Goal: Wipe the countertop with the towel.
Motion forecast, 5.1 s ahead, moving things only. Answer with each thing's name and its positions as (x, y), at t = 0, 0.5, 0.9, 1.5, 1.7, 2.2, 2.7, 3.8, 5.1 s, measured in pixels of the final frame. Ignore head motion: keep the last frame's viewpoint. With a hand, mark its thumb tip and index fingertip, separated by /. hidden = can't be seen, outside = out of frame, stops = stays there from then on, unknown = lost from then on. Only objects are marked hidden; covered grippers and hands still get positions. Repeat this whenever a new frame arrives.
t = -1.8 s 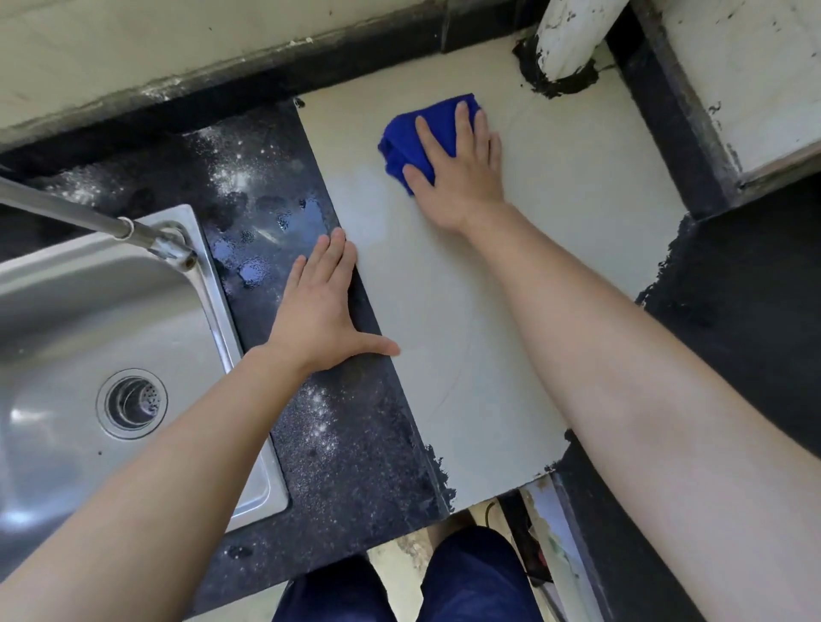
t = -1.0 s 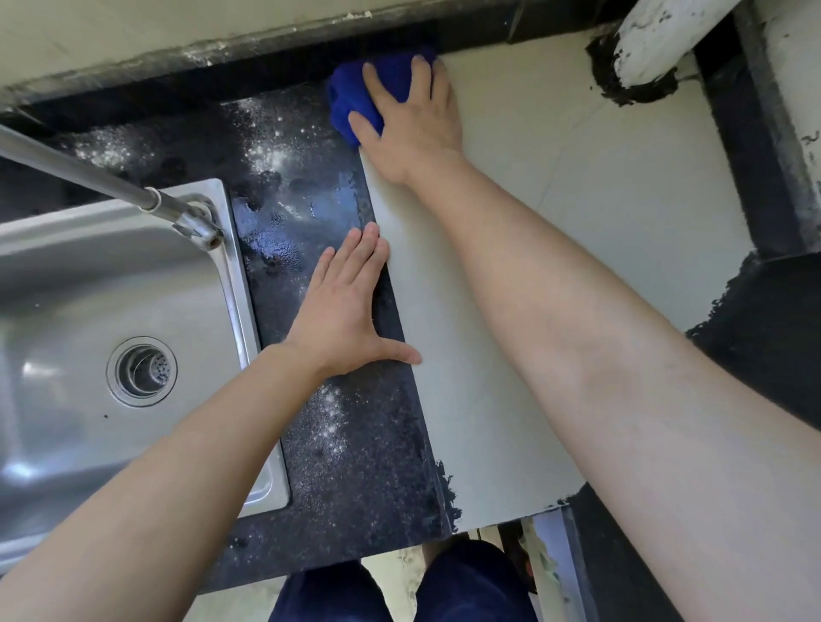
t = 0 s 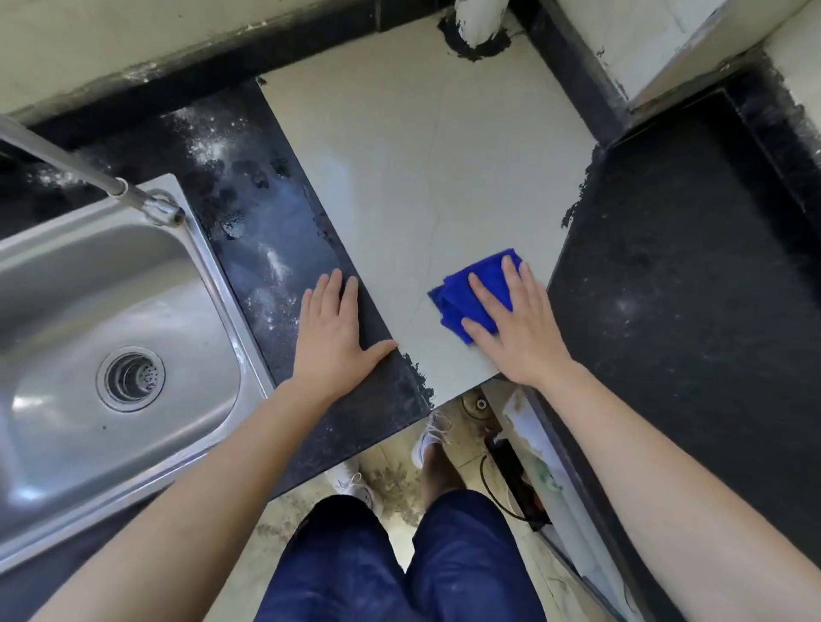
blue towel: (477, 292) (450, 216) (417, 367) (337, 333) (268, 243) (332, 401) (214, 206) (269, 317) (311, 255)
left hand: (393, 339)/(348, 277) (387, 338)/(353, 293) (276, 375)/(236, 343) (263, 393)/(225, 361) (262, 393)/(224, 363) (264, 392)/(227, 361) (264, 390)/(227, 364) (260, 392)/(232, 365) (260, 282)/(201, 259)
right hand: (468, 318)/(477, 275) (436, 241)/(445, 201) (407, 401)/(412, 353) (331, 362)/(325, 316) (263, 268)/(260, 227) (342, 439)/(322, 395) (212, 231)/(205, 193) (272, 350)/(266, 305) (319, 289)/(303, 248)

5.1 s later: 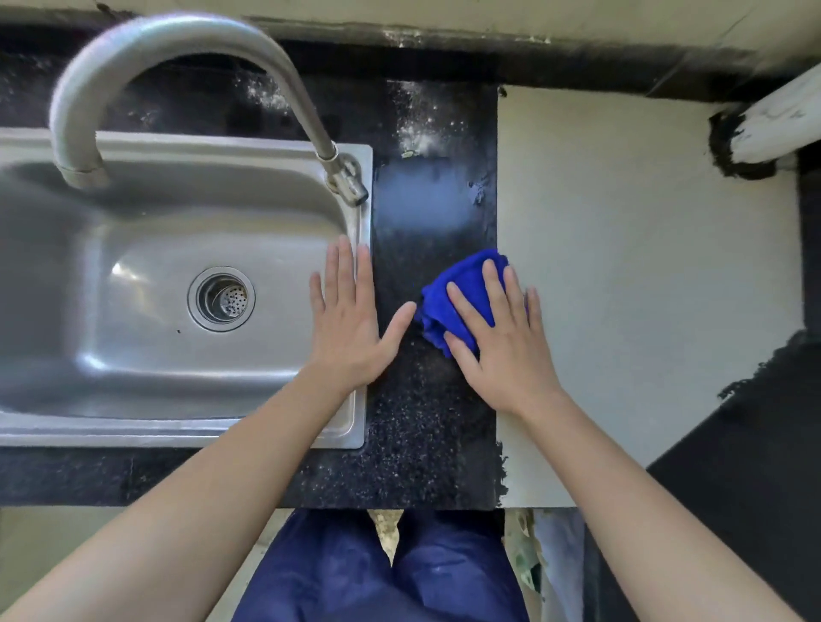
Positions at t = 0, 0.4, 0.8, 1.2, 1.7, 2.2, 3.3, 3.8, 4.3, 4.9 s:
blue towel: (463, 298) (456, 178) (466, 180) (402, 111) (411, 115) (455, 117) (344, 105) (448, 105) (334, 102) (396, 150)
left hand: (407, 303)/(361, 249) (419, 297)/(370, 246) (420, 295)/(369, 242) (423, 297)/(368, 244) (427, 298)/(371, 243) (427, 298)/(371, 243) (425, 298)/(369, 244) (427, 300)/(371, 243) (426, 302)/(371, 244) (422, 291)/(371, 238)
right hand: (454, 335)/(458, 285) (442, 208)/(452, 162) (462, 213)/(469, 165) (393, 137)/(404, 95) (402, 139)/(413, 103) (447, 143)/(460, 110) (347, 121)/(355, 89) (433, 124)/(445, 96) (334, 125)/(323, 98) (394, 175)/(397, 137)

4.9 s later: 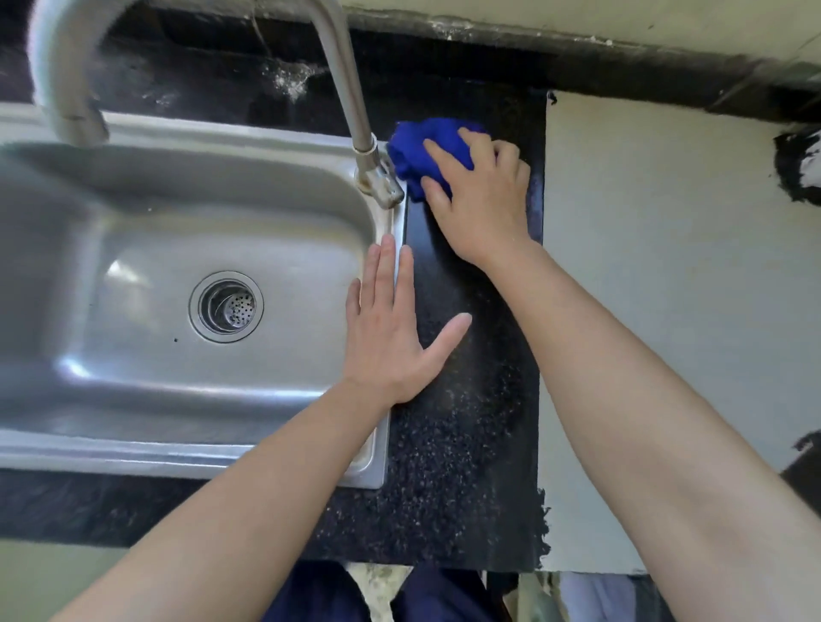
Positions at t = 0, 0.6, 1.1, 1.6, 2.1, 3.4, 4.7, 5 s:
blue towel: (434, 153) (428, 288) (429, 151) (425, 450) (425, 254) (447, 514) (297, 532) (378, 534)
left hand: (460, 309)/(401, 247) (339, 437)/(318, 378) (334, 408)/(299, 363) (339, 412)/(300, 364) (338, 413)/(302, 362) (337, 408)/(295, 364) outside (1, 585)/outside
right hand: (430, 179)/(435, 139) (417, 322)/(428, 275) (425, 174)/(438, 136) (406, 494)/(424, 436) (406, 285)/(429, 234) (413, 563)/(419, 505) (270, 582)/(287, 511) (336, 550)/(373, 498)

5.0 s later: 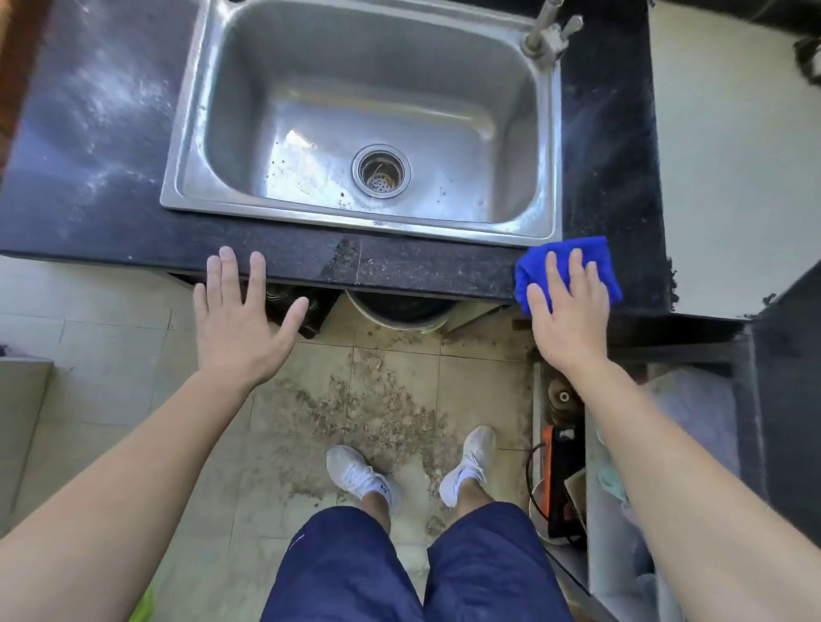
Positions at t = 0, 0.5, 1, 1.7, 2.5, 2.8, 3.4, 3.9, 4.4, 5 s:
blue towel: (567, 272) (353, 270) (454, 271) (305, 256) (69, 212) (178, 253) (60, 209) (132, 241) (31, 147) (62, 181)
left hand: (297, 300)/(251, 256) (248, 298)/(233, 263) (246, 303)/(224, 260) (196, 290)/(183, 258) (27, 282)/(12, 241) (28, 270)/(7, 238) outside outside outside outside
right hand: (536, 286)/(554, 258) (340, 310)/(331, 268) (436, 300)/(441, 261) (307, 301)/(293, 270) (60, 241)/(43, 205) (181, 289)/(173, 267) (45, 241)/(31, 203) (119, 280)/(120, 250) (5, 177)/(13, 142) (32, 219)/(57, 182)

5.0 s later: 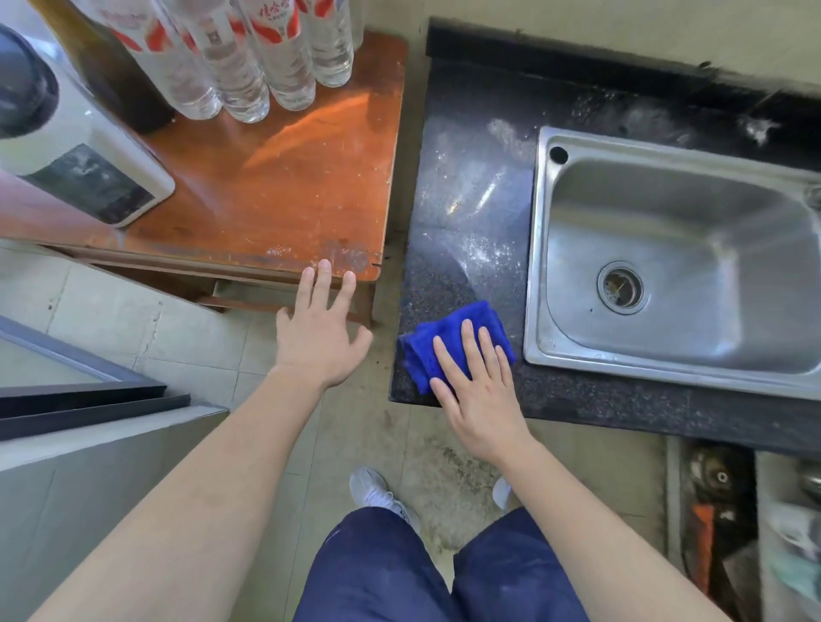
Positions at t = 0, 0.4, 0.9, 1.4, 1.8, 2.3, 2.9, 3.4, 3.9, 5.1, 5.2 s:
blue towel: (455, 344) (475, 326) (478, 271) (477, 255) (452, 182) (470, 343) (486, 252) (491, 155) (491, 204) (485, 226) (479, 201)
left hand: (363, 322)/(345, 270) (375, 311)/(349, 268) (386, 306)/(347, 272) (396, 274)/(368, 232) (386, 270)/(368, 230) (384, 264)/(368, 231) (427, 249)/(374, 196) (451, 269)/(380, 188) stops
right hand: (440, 381)/(442, 340) (456, 354)/(455, 317) (455, 298)/(457, 263) (459, 281)/(453, 249) (427, 206)/(423, 177) (458, 376)/(452, 345) (467, 281)/(466, 254) (478, 179)/(476, 161) (480, 235)/(474, 213) (470, 256)/(465, 230) (464, 227)/(463, 200)

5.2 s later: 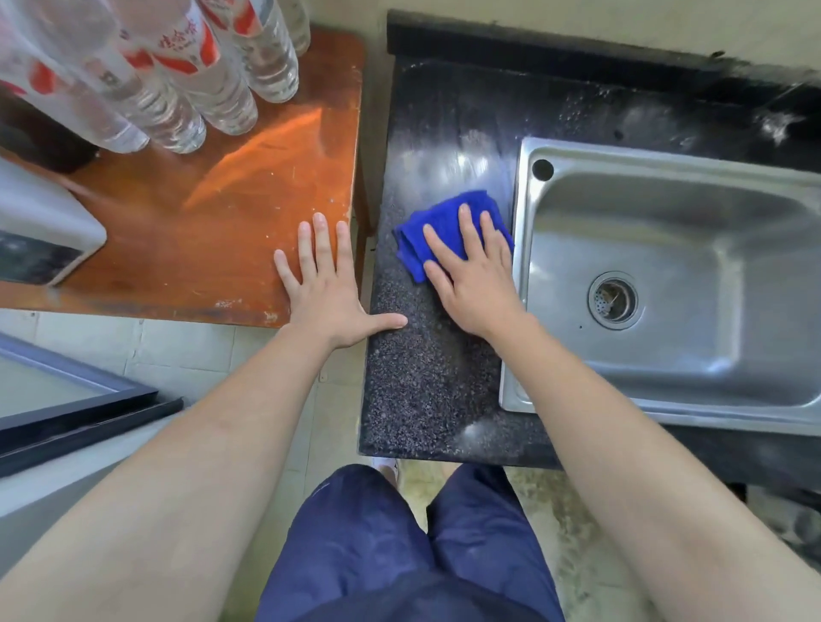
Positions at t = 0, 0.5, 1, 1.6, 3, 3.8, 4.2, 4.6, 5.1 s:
blue towel: (450, 232) (452, 349) (466, 285) (483, 371) (455, 194) (428, 132) (440, 232) (440, 242) (678, 194)
left hand: (413, 316)/(334, 220) (394, 295)/(336, 224) (394, 296)/(337, 225) (395, 297)/(338, 225) (414, 304)/(338, 224) (409, 302)/(336, 220) (410, 302)/(335, 221) (413, 307)/(338, 223) (556, 252)/(503, 164)
right hand: (433, 264)/(433, 230) (431, 383)/(436, 347) (446, 310)/(457, 274) (482, 404)/(485, 368) (447, 223)/(454, 187) (413, 158)/(424, 125) (425, 264)/(434, 222) (429, 283)/(440, 242) (670, 213)/(690, 185)

